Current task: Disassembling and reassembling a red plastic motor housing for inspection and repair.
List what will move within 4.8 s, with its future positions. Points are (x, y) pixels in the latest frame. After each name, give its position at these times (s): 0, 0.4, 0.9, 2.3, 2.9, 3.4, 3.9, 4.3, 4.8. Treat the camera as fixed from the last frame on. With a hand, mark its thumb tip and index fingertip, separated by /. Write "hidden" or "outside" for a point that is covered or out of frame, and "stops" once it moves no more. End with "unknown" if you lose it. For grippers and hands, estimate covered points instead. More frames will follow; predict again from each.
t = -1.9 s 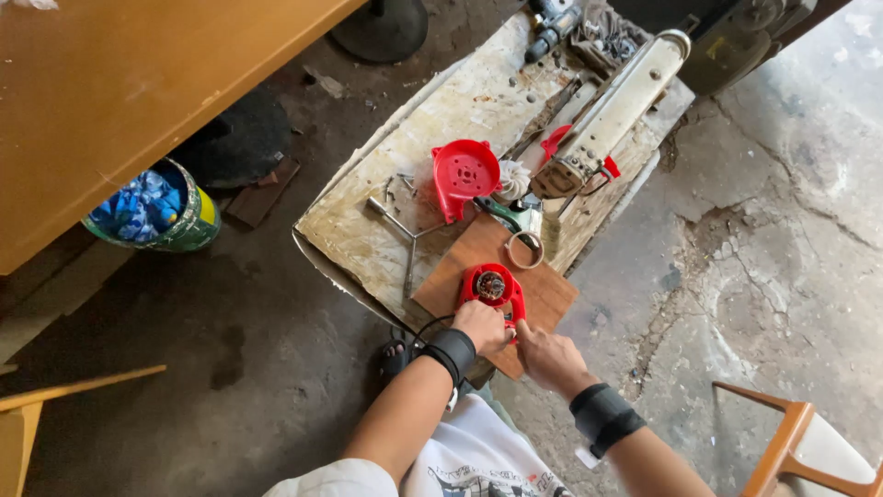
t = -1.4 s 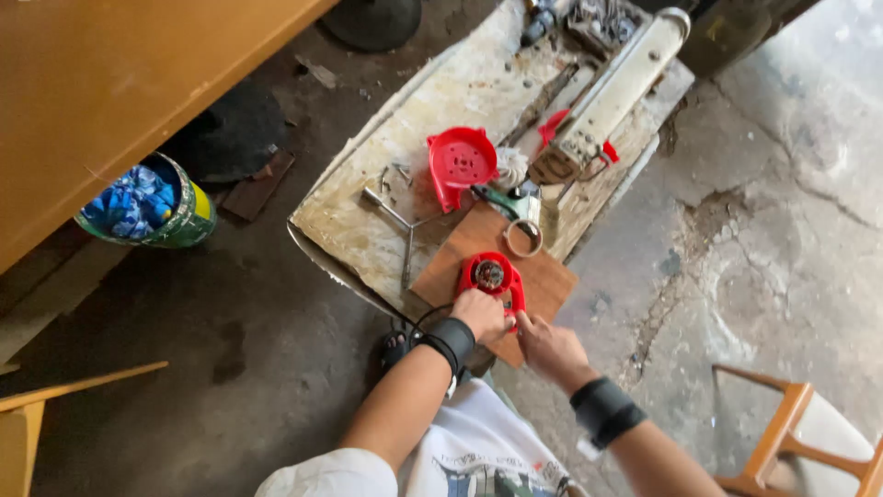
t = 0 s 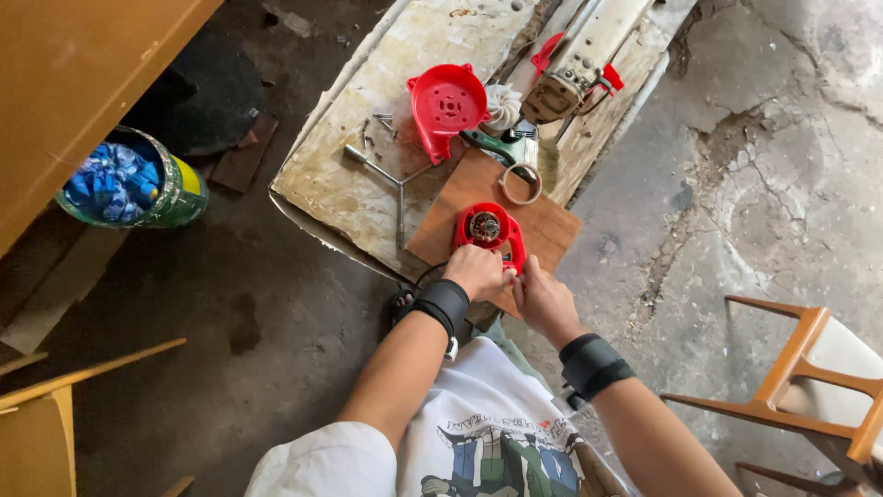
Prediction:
small screwdriver: hidden hidden (527, 266) (513, 266) (516, 270) (513, 271) (510, 270) stops
left hand: (514, 272)/(490, 271) (516, 273)/(491, 271) (507, 233)/(508, 223) (484, 260)/(486, 202) stops
right hand: (514, 280)/(528, 272) (520, 285)/(529, 276) (527, 277)/(530, 263) (508, 273)/(520, 265) (511, 273)/(517, 264) (510, 275)/(522, 264) (504, 263)/(526, 264) (501, 262)/(521, 260) (503, 271)/(511, 251)

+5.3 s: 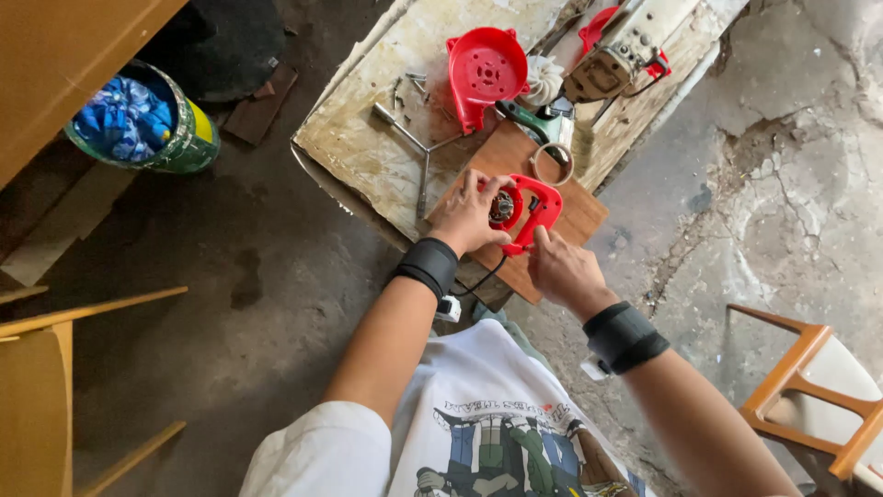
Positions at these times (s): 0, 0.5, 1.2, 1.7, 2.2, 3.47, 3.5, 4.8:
right hand: (528, 254)/(540, 239) (526, 247)/(547, 253) (526, 251)/(542, 247) (524, 244)/(545, 247) (517, 253)/(535, 236) (533, 258)/(527, 241) (533, 258)/(527, 239) (538, 264)/(517, 244)

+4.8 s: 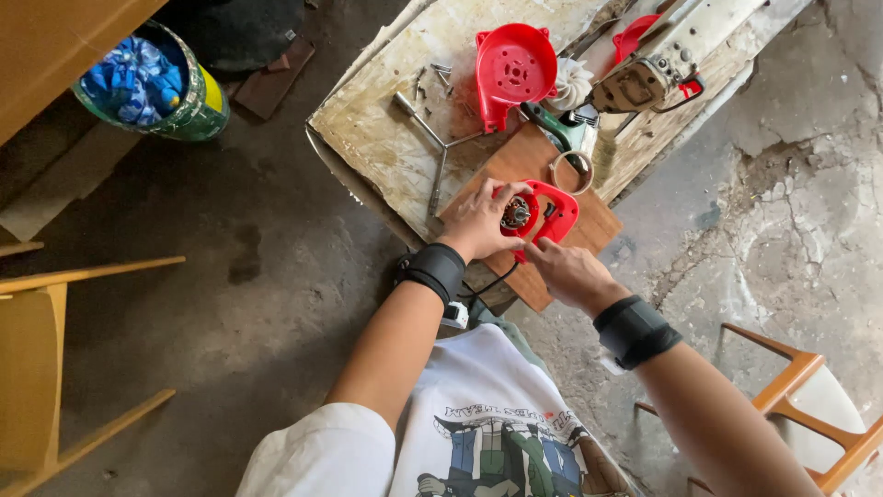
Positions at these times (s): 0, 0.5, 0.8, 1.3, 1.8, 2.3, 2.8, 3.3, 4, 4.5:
small screwdriver: hidden hidden hidden (546, 255) hidden hidden hidden hidden (557, 250) (529, 245)
right hand: (549, 273)/(529, 250) (538, 262)/(547, 233) (542, 261)/(541, 247) (544, 260)/(550, 252) (544, 263)/(548, 249) (529, 263)/(539, 258) (536, 261)/(542, 252) (536, 262)/(543, 247) (549, 256)/(562, 240) (527, 252)/(535, 243)

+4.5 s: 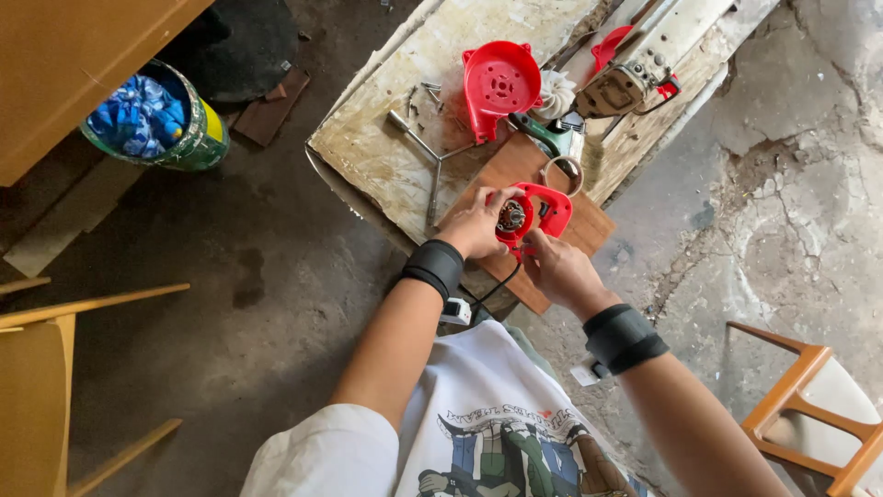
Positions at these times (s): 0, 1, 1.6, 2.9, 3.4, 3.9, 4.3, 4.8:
left hand: (503, 254)/(518, 190) (508, 247)/(513, 192) (507, 243)/(510, 190) (506, 249)/(502, 179) stops

